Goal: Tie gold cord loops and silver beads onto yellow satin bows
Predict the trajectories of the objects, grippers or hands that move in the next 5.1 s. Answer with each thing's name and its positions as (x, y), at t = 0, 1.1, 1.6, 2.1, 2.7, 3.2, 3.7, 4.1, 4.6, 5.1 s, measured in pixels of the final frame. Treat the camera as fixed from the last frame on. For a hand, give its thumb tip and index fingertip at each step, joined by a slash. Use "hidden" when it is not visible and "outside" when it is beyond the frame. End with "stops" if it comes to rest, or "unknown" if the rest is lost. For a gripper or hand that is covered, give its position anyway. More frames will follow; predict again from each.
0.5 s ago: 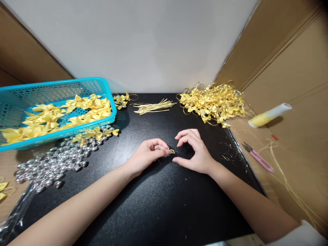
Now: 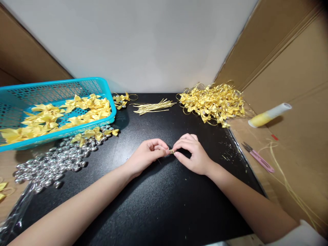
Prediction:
left hand: (172, 153)/(166, 153) (173, 154)/(168, 151) (172, 154)/(167, 152) (170, 152)/(170, 157) (172, 153)/(170, 158) (173, 155)/(172, 160) stops
right hand: (174, 152)/(174, 155) (173, 156)/(175, 156) (176, 150)/(176, 155) (177, 148)/(178, 155) (178, 148)/(179, 154) (174, 150)/(173, 154) (181, 148)/(181, 152) (177, 150)/(177, 154) (186, 145)/(184, 146) (177, 150)/(176, 153)

